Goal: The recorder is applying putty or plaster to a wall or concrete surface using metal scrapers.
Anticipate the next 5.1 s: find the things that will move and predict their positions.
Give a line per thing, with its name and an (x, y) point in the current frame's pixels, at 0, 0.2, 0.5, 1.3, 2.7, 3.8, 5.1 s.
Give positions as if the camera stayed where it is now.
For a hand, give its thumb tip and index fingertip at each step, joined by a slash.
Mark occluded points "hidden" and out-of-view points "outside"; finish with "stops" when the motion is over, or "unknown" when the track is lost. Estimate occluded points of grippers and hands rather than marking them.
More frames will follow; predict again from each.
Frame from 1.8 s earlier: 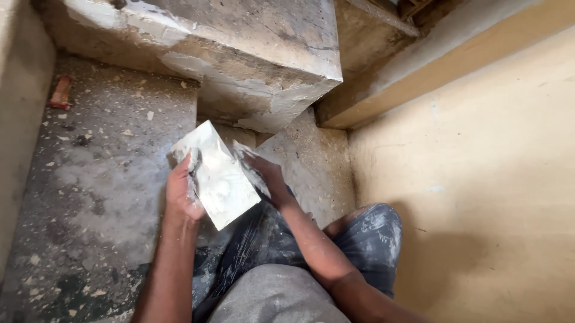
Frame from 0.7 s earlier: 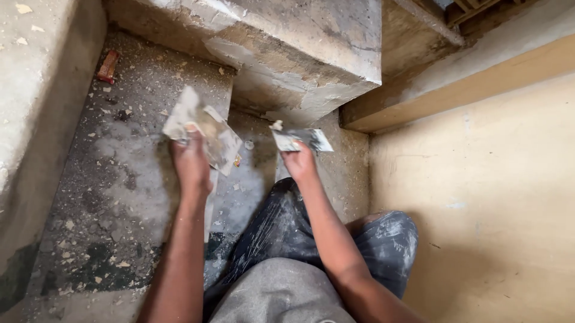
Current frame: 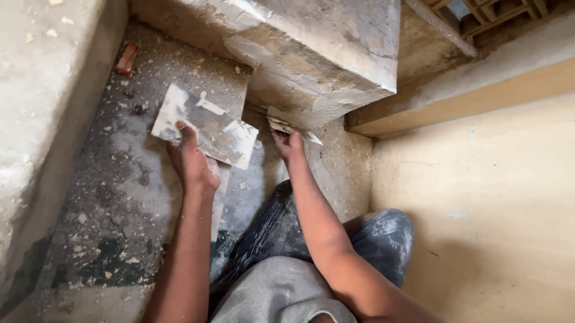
large putty-covered metal scraper: (205, 127) (189, 126) (190, 128) (194, 128) (239, 155) (254, 161) (184, 131)
small thin metal scraper: (295, 130) (298, 125) (279, 118) (308, 122) (323, 154) (289, 188) (285, 115)
left hand: (182, 121)/(180, 115) (163, 128)/(162, 122) (160, 128)/(158, 122) (162, 127)/(161, 122) (211, 131)/(216, 127) (243, 141)/(243, 135) (142, 122)/(158, 105)
right hand: (287, 123)/(286, 117) (292, 118)/(288, 113) (282, 115)/(278, 109) (287, 127)/(305, 123) (297, 167)/(290, 159) (290, 185)/(290, 169) (275, 139)/(265, 127)

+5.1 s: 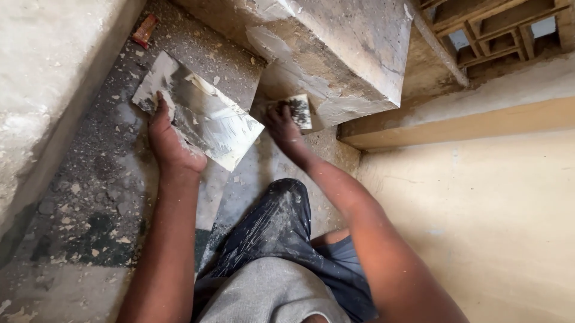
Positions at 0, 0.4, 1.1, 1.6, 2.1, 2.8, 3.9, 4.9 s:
large putty-covered metal scraper: (199, 111) (202, 112) (244, 150) (242, 132) (240, 130) (247, 131) (249, 133) (242, 133)
small thin metal scraper: (289, 112) (318, 137) (273, 155) (294, 148) (273, 119) (304, 134) (318, 144) (309, 137)
left hand: (160, 95)/(175, 81) (164, 96)/(179, 83) (228, 120)/(245, 118) (220, 103)/(239, 96) (216, 104)/(233, 98) (224, 104)/(242, 98) (228, 105)/(244, 98) (221, 104)/(237, 96)
right hand: (277, 134)/(268, 121) (308, 150)/(297, 136) (274, 170)/(281, 146) (299, 143)/(295, 138) (277, 116)/(272, 112) (309, 130)/(307, 125) (318, 140)/(318, 136) (315, 133)/(311, 131)

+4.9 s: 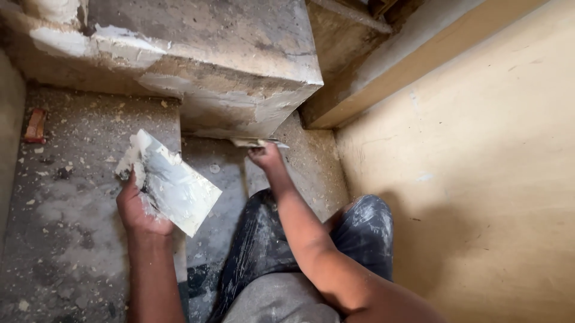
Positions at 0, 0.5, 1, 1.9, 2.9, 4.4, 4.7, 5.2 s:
large putty-covered metal scraper: (170, 181) (170, 180) (178, 179) (192, 178) (168, 178) (173, 178) (173, 177) (193, 188)
small thin metal scraper: (259, 143) (317, 101) (296, 123) (277, 132) (250, 200) (309, 96) (307, 107) (255, 144)
left hand: (132, 167)/(146, 150) (134, 166)/(150, 149) (143, 162)/(159, 150) (163, 163)/(174, 154) (152, 170)/(151, 164) (133, 166)/(153, 151) (134, 166)/(153, 151) (160, 168)/(175, 160)
right hand: (263, 137)/(258, 136) (322, 104)/(319, 100) (293, 125)/(300, 120) (272, 153)/(273, 140) (266, 196)/(234, 198) (305, 101)/(296, 89) (300, 117)/(295, 98) (260, 169)/(253, 152)

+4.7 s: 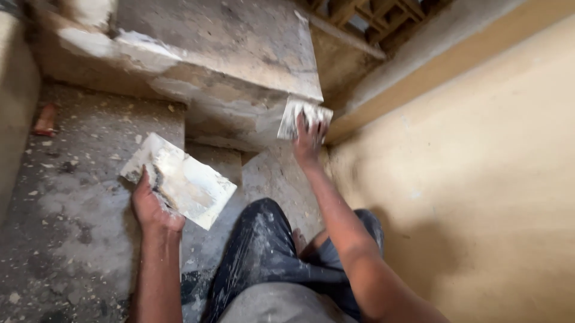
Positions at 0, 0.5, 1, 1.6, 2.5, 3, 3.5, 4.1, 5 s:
large putty-covered metal scraper: (179, 180) (197, 192) (190, 191) (198, 194) (185, 189) (240, 187) (128, 189) (127, 188) (126, 193)
small thin metal scraper: (305, 121) (256, 153) (300, 133) (216, 166) (282, 158) (270, 175) (230, 169) (196, 147) (214, 154)
left hand: (144, 168)/(161, 155) (167, 171)/(180, 165) (161, 173)/(177, 165) (167, 176)/(184, 166) (165, 179)/(172, 170) (241, 196)/(239, 185) (98, 192)/(99, 191) (83, 195)/(88, 178) (77, 201)/(94, 175)
right hand: (297, 131)/(293, 113) (260, 177)/(255, 159) (304, 155)/(301, 134) (233, 180)/(216, 158) (285, 166)/(280, 157) (278, 176)/(271, 169) (227, 173)/(222, 166) (202, 146)/(196, 144) (208, 146)/(206, 144)

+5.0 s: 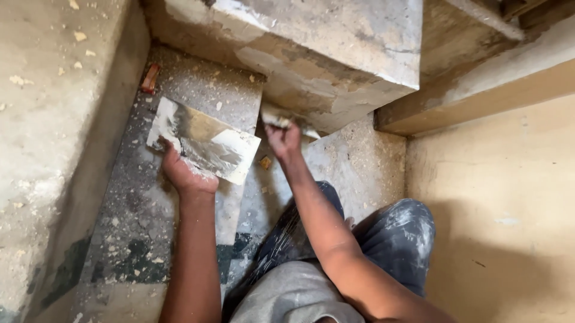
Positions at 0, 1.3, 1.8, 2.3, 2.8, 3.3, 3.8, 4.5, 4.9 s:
large putty-covered metal scraper: (204, 141) (207, 140) (205, 142) (206, 140) (206, 140) (233, 125) (268, 167) (234, 141) (267, 128)
small thin metal scraper: (290, 123) (285, 129) (296, 122) (287, 121) (285, 126) (311, 124) (295, 165) (309, 141) (321, 119)
left hand: (167, 137)/(184, 118) (170, 136)/(189, 117) (169, 136)/(186, 118) (169, 136)/(188, 117) (171, 137)/(189, 119) (193, 114)/(207, 102) (263, 145)/(281, 147) (248, 168)/(252, 130) (268, 146)/(274, 134)
right hand: (287, 114)/(285, 111) (276, 124)/(272, 120) (293, 118)/(290, 110) (278, 115)/(273, 110) (274, 119)/(270, 113) (282, 133)/(280, 119) (302, 163)/(302, 144) unknown

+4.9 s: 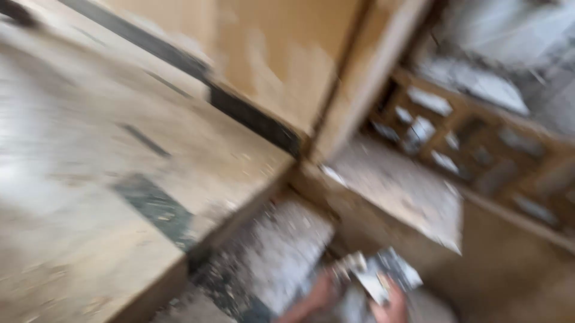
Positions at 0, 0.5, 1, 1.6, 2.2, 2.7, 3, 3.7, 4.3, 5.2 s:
large putty-covered metal scraper: (347, 266) (298, 273) (299, 264) (301, 262) (300, 263) (299, 263) (296, 259) (304, 262) stops
small thin metal scraper: (388, 275) (402, 308) (370, 295) (371, 291) (364, 296) (351, 297) (359, 290) (376, 296) (356, 305) (370, 290)
left hand: (344, 280)/(351, 273) (286, 254)/(301, 257) (282, 247)/(296, 244) (283, 246)/(299, 240) (283, 249)/(297, 244) (281, 248)/(295, 243) (279, 244)/(292, 239) (286, 247)/(300, 243) stops
right hand: (384, 283)/(381, 271) (396, 306)/(392, 296) (376, 291)/(370, 287) (370, 289)/(367, 285) (358, 286)/(355, 280) (349, 288)/(345, 282) (355, 286)/(350, 279) (351, 288)/(348, 290) (349, 297)/(346, 294) (371, 287)/(369, 286)

